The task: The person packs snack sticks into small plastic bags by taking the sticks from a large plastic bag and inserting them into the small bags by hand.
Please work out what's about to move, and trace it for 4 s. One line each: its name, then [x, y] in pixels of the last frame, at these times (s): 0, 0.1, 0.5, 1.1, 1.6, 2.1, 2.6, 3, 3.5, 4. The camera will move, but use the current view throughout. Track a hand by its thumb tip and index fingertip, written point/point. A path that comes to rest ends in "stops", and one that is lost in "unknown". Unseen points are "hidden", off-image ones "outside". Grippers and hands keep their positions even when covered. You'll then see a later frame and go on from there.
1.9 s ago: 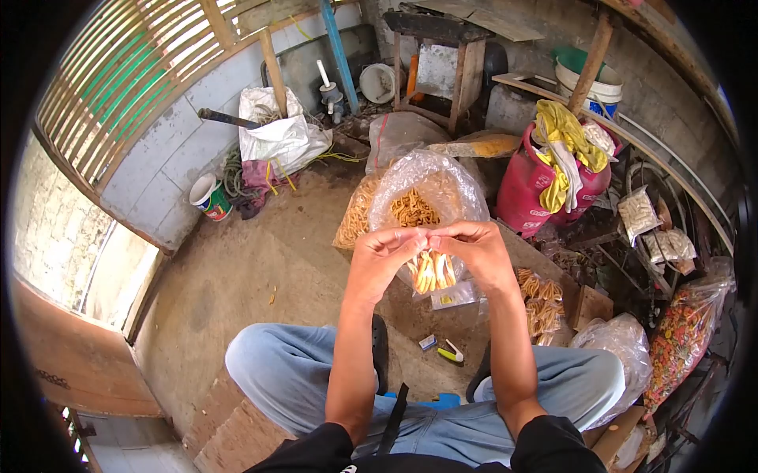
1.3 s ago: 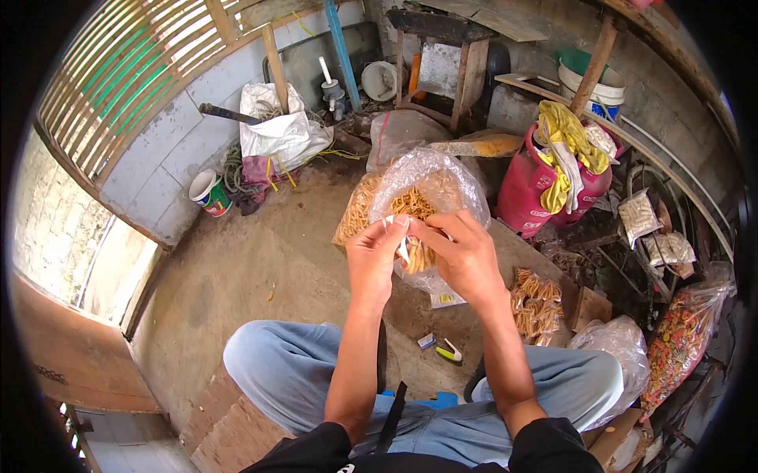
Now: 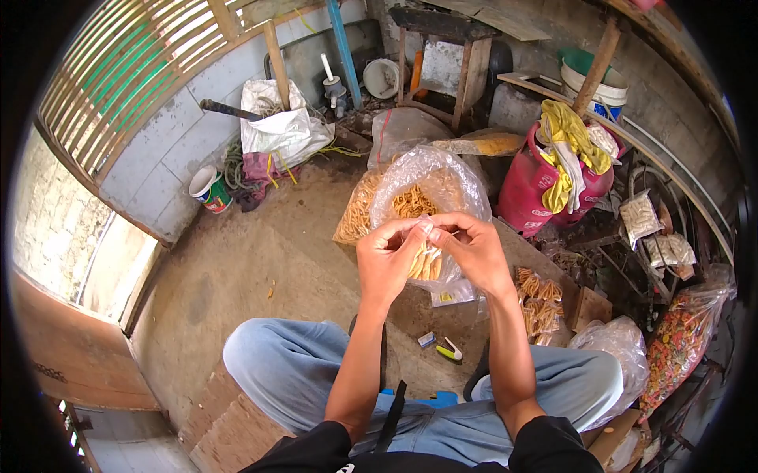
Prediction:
small clear bag filled with snack sticks: [425, 255] [424, 257] [432, 255] [440, 252] [434, 258] [440, 265] [438, 260] [439, 263] [429, 259] [437, 266]
left hand: [423, 228]/[422, 220] [422, 227]/[423, 220] [425, 225]/[419, 217] [426, 230]/[429, 220] [429, 233]/[427, 220] [440, 245]/[438, 243] [438, 242]/[438, 238] [439, 240]/[441, 236] [425, 233]/[429, 233] [435, 241]/[436, 241]

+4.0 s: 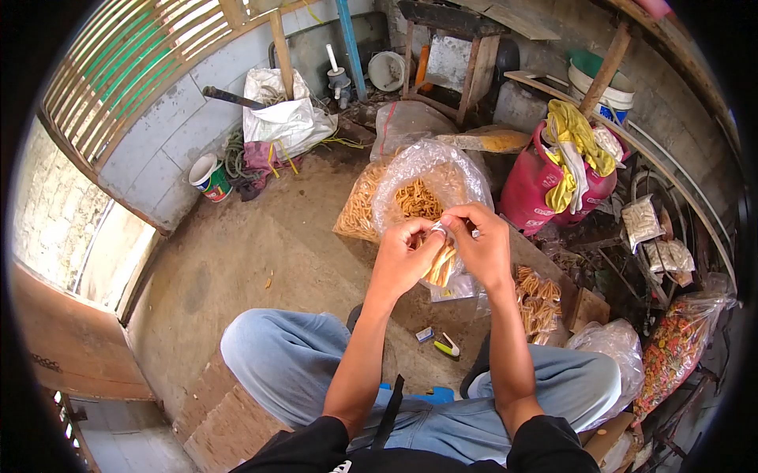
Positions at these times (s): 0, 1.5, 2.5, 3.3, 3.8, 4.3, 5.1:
small clear bag filled with snack sticks: [442, 261] [436, 248] [439, 251] [433, 247] [438, 249] [442, 260] [442, 263]
lime green stapler: [447, 346] [447, 346] [447, 346] [444, 329] [473, 235] [466, 257] [461, 263]
left hand: [440, 235]/[442, 236] [431, 226]/[437, 225] [436, 236]/[438, 235] [429, 234]/[429, 233] [436, 243]/[431, 240] [447, 256]/[442, 250] [444, 263]/[441, 254]
right hand: [450, 220]/[449, 210] [452, 225]/[447, 221] [463, 222]/[458, 229] [437, 336]/[444, 326] [470, 254]/[469, 226] [464, 273]/[465, 248] [459, 275]/[463, 257]

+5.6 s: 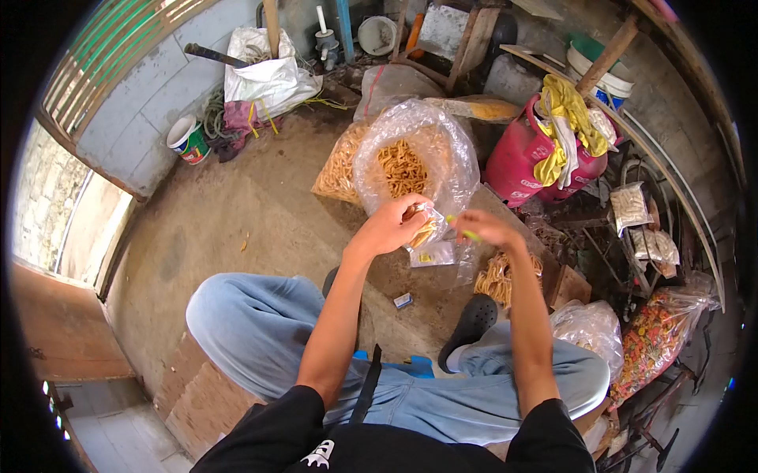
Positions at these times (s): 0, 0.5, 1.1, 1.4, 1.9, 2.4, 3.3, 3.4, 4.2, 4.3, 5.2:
small clear bag filled with snack sticks: [425, 228] [426, 223] [436, 215] [436, 210] [445, 219] [505, 254] hidden hidden hidden hidden hidden
lime green stapler: [464, 229] [422, 309] [427, 313] stops
small clear plastic bag: hidden hidden hidden hidden hidden hidden hidden hidden [454, 250] [457, 252] [441, 206]
left hand: [428, 215]/[429, 210] [430, 204]/[430, 206] [426, 203]/[429, 199] [435, 216]/[434, 205] [440, 223]/[437, 217] [428, 209]/[422, 200] [408, 198]/[406, 197] [406, 196]/[403, 196] [414, 201]/[411, 196] [411, 201]/[408, 195] [433, 188]/[442, 187]
right hand: [450, 224]/[454, 234] [418, 316]/[429, 301] [429, 217]/[429, 216] [445, 211]/[440, 207] [449, 220]/[444, 215] [503, 249]/[502, 247] [432, 261]/[438, 249] [434, 261]/[438, 252] [452, 253]/[456, 254] [460, 249]/[461, 248] [456, 202]/[452, 198]

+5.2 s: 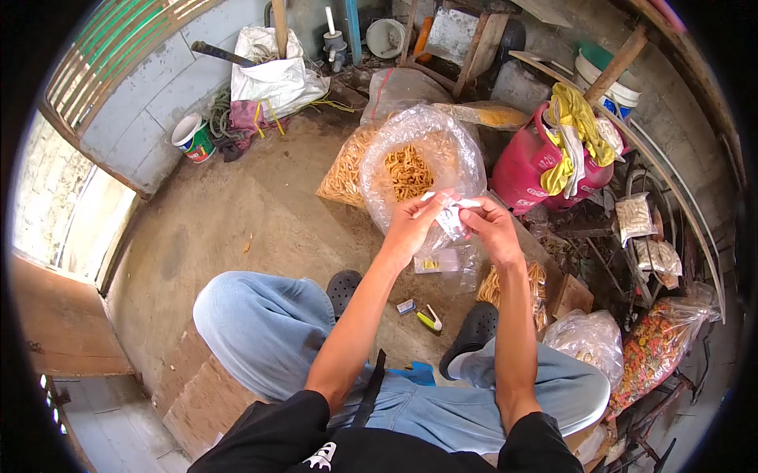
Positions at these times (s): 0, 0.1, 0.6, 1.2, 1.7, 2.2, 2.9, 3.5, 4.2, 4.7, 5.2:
small clear plastic bag: [449, 215] [444, 209] [441, 209] [434, 216] [444, 201] [439, 200] [435, 202] [426, 180] [367, 179] stops
left hand: [442, 198]/[450, 196] [433, 190]/[442, 186] [435, 200]/[409, 204] [439, 214]/[425, 204] [423, 192]/[426, 190] [417, 176]/[412, 205] [410, 176]/[415, 187] [380, 162]/[405, 168] [353, 172]/[357, 171] stops
right hand: [464, 212]/[460, 207] [455, 212]/[452, 208] [461, 201]/[462, 180] [450, 216]/[452, 209] [472, 194]/[477, 189] [447, 223]/[451, 199] [454, 215]/[454, 210] [468, 185]/[449, 171] [429, 198]/[429, 192] [396, 204]/[399, 189] [400, 198]/[401, 195]

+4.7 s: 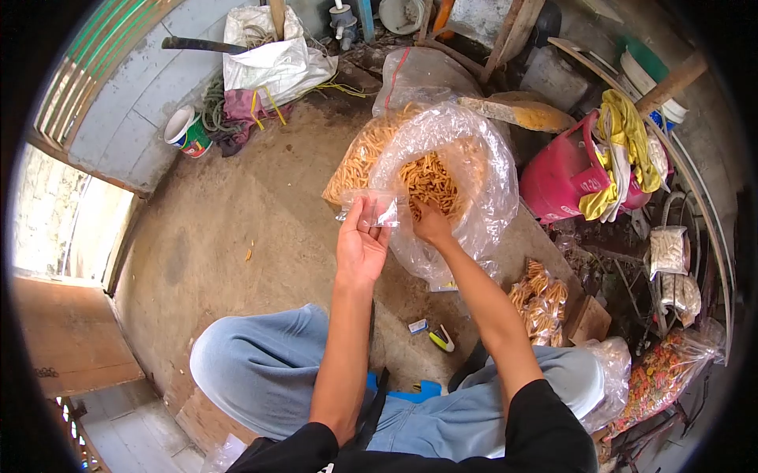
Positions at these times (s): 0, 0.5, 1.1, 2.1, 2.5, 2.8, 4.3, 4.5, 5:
small clear plastic bag: [372, 208] [373, 208] [388, 211] [411, 232] [411, 228] [411, 227] [419, 230] [414, 226] [422, 212]
small bunch of snack sticks: hidden hidden [449, 210] [461, 279] [457, 274] [458, 268] [404, 244] [402, 240] [414, 225]
left hand: [357, 200]/[363, 198] [359, 200]/[366, 196] [371, 202]/[377, 200] [385, 218]/[391, 212] [385, 214]/[394, 209] [382, 212]/[390, 209] [368, 219]/[410, 205] [371, 216]/[411, 202] [389, 210]/[409, 210]
right hand: [413, 219]/[416, 200] [417, 212]/[419, 207] [449, 210]/[448, 208] [492, 301]/[489, 277] [485, 295]/[484, 273] [487, 292]/[485, 271] [449, 261]/[445, 244] [435, 268]/[431, 252] [445, 241]/[439, 230]

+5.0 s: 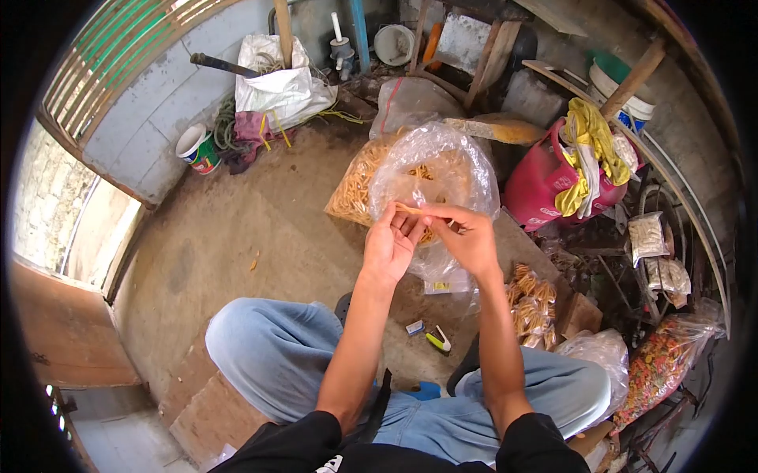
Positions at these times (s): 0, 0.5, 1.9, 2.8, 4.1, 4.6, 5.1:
small clear plastic bag: [415, 199] [381, 204] [403, 200] [418, 205] [436, 207] [428, 202] [396, 207]
small bunch of snack sticks: [409, 209] [379, 213] [397, 211] [415, 218] [429, 221] [424, 218] [387, 217]
single snack stick: hidden hidden [441, 188] [475, 250] [446, 213] [427, 208] [390, 207]
left hand: [388, 201]/[404, 201] [361, 203]/[370, 202] [377, 200]/[386, 197] [389, 207]/[403, 202] [407, 213]/[422, 209] [400, 207]/[418, 201] [371, 204]/[381, 198]
right hand: [434, 219]/[428, 210] [432, 217]/[432, 213] [442, 199]/[440, 196] [482, 256]/[477, 246] [461, 217]/[466, 203] [455, 216]/[451, 205] [453, 215]/[452, 211]

